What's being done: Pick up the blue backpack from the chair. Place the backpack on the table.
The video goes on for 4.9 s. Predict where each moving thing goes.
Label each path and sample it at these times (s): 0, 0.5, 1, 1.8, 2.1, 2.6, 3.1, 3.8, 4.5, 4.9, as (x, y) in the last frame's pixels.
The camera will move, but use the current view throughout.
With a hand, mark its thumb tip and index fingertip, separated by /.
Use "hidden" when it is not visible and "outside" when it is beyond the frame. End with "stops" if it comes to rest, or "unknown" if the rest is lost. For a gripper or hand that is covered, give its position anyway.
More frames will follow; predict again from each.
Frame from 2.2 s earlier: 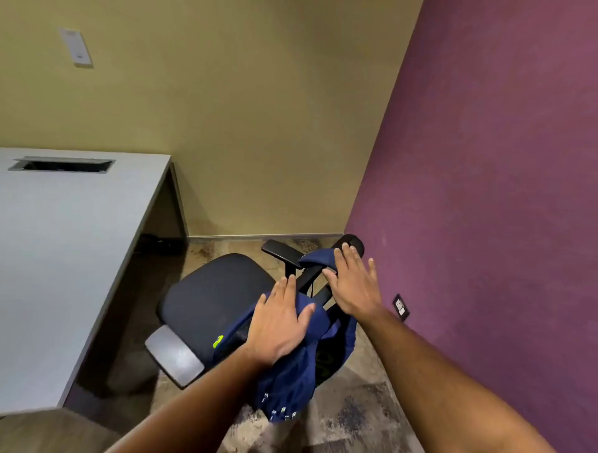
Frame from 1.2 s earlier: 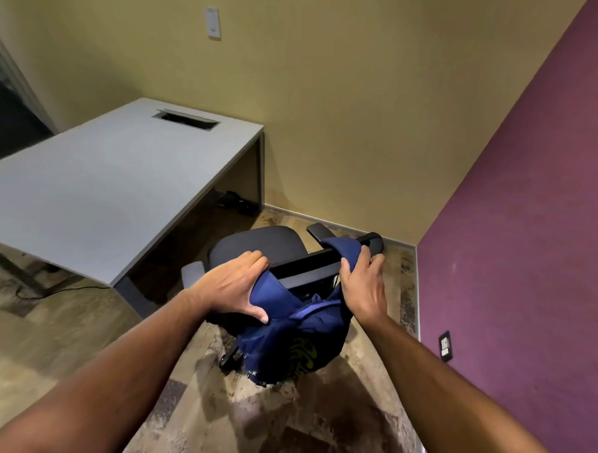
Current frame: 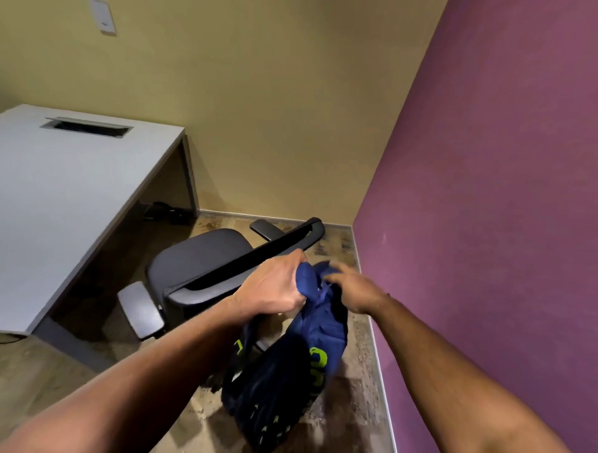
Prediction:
blue backpack with green lettering: (290, 364) (298, 370) (349, 357) (341, 343) (348, 314) (387, 256) (378, 210) (334, 162) (298, 138) (270, 131)
left hand: (302, 289)/(301, 274) (312, 294)/(316, 278) (312, 324)/(325, 275) (357, 280)/(351, 279) (358, 256)/(358, 249) (373, 212)/(373, 204) (359, 171)/(358, 165) (317, 137)/(317, 134) (279, 116)/(276, 114) (249, 107)/(247, 104)
right hand: (343, 293)/(326, 281) (347, 318)/(342, 315) (364, 311)/(360, 310) (408, 317)/(410, 303) (406, 281)/(403, 272) (417, 222)/(419, 222) (396, 177)/(396, 174) (346, 140)/(344, 138) (298, 114)/(297, 112) (268, 102)/(267, 101)

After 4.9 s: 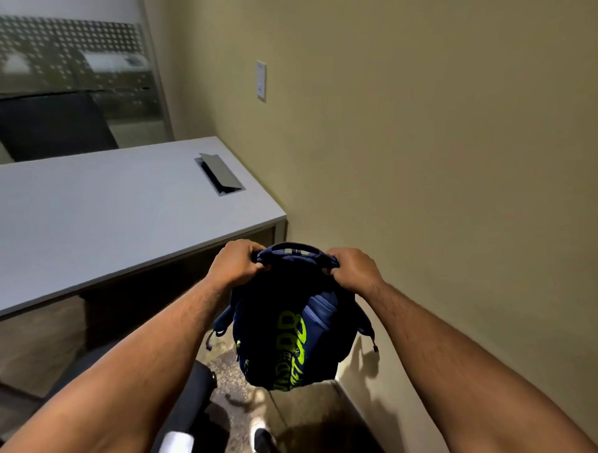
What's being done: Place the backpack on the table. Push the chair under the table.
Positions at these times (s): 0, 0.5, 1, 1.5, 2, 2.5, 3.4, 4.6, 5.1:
blue backpack with green lettering: (292, 322) (268, 242) (251, 162) (235, 139) (247, 162) (247, 162) (245, 164) (196, 190) (196, 190)
left hand: (268, 267)/(273, 259) (239, 185)/(238, 179) (223, 86)/(223, 81) (218, 67)/(218, 60) (245, 92)/(247, 91) (244, 93)/(247, 89) (243, 110)/(243, 101) (80, 223)/(51, 195) outside
right hand: (330, 270)/(328, 270) (290, 187)/(293, 188) (268, 96)/(274, 99) (251, 83)/(254, 91) (264, 107)/(267, 112) (262, 108)/(266, 114) (251, 121)/(259, 110) (141, 216)/(148, 186) outside

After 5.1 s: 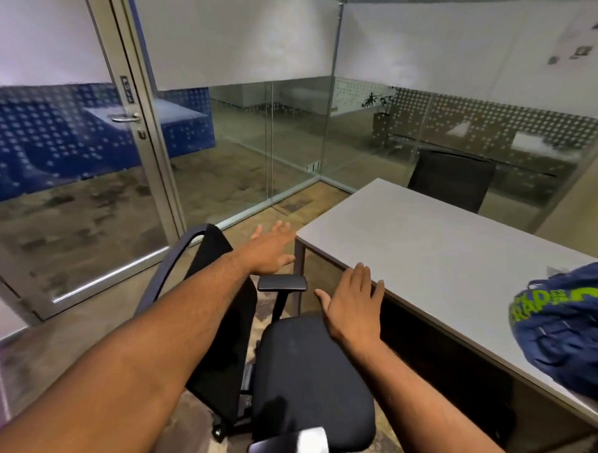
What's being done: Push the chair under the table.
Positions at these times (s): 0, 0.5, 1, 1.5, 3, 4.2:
black office chair with armrests: (271, 364) (271, 364) (271, 364) (271, 364) (293, 361) (364, 376)
left hand: (293, 256)/(294, 228) (204, 258)/(213, 243) (205, 253)/(214, 239) (242, 246)/(258, 234) (209, 265)/(233, 271) (327, 308)/(329, 309)
right hand: (320, 286)/(354, 269) (183, 279)/(226, 268) (189, 273)/(230, 265) (243, 255)/(273, 259) (209, 288)/(214, 311) (348, 330)/(358, 358)

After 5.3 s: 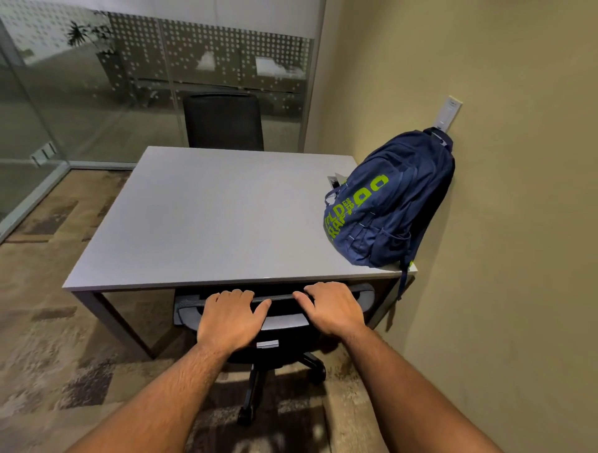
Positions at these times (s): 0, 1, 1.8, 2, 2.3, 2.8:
black office chair with armrests: (274, 327) (262, 301) (262, 295) (265, 291) (270, 288) (272, 289)
left hand: (268, 299)/(251, 292) (248, 262)/(236, 264) (254, 259)/(239, 270) (255, 254)/(241, 263) (262, 252)/(247, 262) (262, 251)/(247, 263)
right hand: (295, 289)/(316, 305) (276, 261)/(291, 276) (284, 256)/(298, 274) (284, 250)/(298, 267) (288, 247)/(303, 264) (294, 252)/(300, 262)

